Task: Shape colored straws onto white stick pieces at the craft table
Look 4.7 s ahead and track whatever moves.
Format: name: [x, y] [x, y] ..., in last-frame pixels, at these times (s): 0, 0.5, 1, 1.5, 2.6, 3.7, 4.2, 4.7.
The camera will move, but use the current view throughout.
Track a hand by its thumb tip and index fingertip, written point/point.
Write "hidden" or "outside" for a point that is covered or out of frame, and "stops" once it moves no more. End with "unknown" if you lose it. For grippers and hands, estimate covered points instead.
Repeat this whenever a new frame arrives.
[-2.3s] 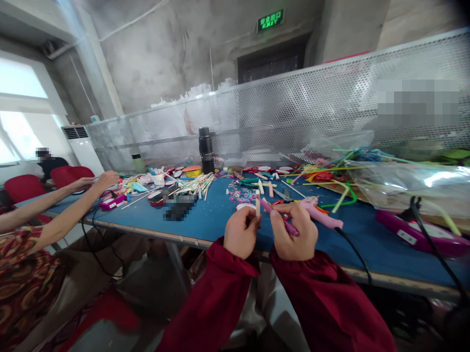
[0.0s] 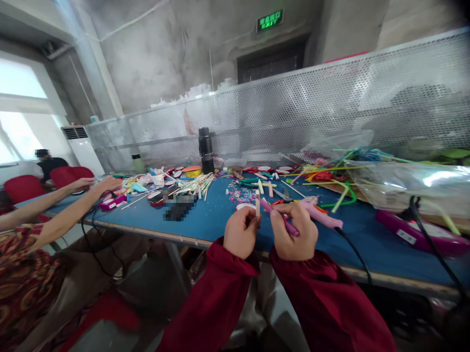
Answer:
flat wooden craft stick: [258, 209] [258, 209] [258, 209] [259, 209] [254, 196] [253, 204] stops
purple marker pen: [280, 217] [280, 217] [281, 218] [283, 217] [276, 192] hidden [280, 200] [280, 200]
left hand: [260, 217]/[260, 223] [260, 217]/[259, 223] [261, 216]/[260, 224] [261, 218]/[261, 224] [256, 200]/[255, 204] [257, 211]/[253, 214] stops
right hand: [274, 211]/[273, 213] [274, 210]/[272, 213] [276, 211]/[273, 213] [277, 210]/[275, 213] [270, 186]/[271, 193] unknown

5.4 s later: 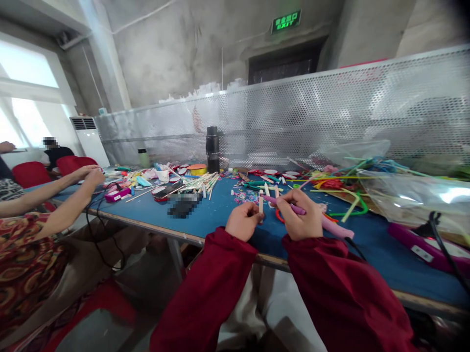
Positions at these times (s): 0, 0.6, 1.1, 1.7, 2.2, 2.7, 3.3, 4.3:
purple marker pen: [286, 205] [286, 204] [288, 205] [287, 204] [286, 204] [287, 206] [288, 205] [297, 201]
right hand: [280, 198]/[280, 205] [279, 199]/[280, 205] [280, 198]/[281, 205] [279, 198]/[282, 205] [280, 197]/[281, 204] [281, 198]/[282, 205] [281, 198]/[282, 205] [289, 191]/[290, 194]

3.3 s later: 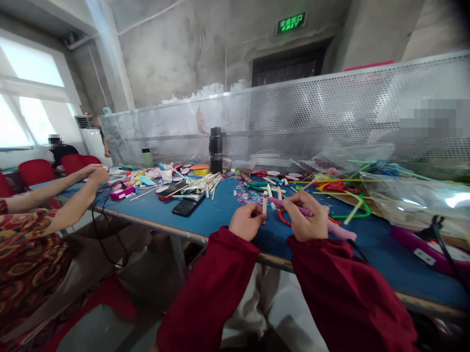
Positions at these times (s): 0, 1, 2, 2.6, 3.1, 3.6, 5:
flat wooden craft stick: [264, 208] [263, 208] [264, 207] [268, 209] [272, 215] [264, 204] [268, 209]
purple marker pen: [292, 206] [300, 203] [276, 194] stops
left hand: [267, 216]/[264, 218] [266, 214]/[263, 218] [267, 215]/[265, 218] [269, 220]/[267, 223] [272, 229]/[269, 229] [271, 211]/[264, 218] unknown
right hand: [285, 200]/[285, 206] [293, 193]/[294, 196] [268, 189]/[272, 188] [283, 179]/[285, 179] unknown

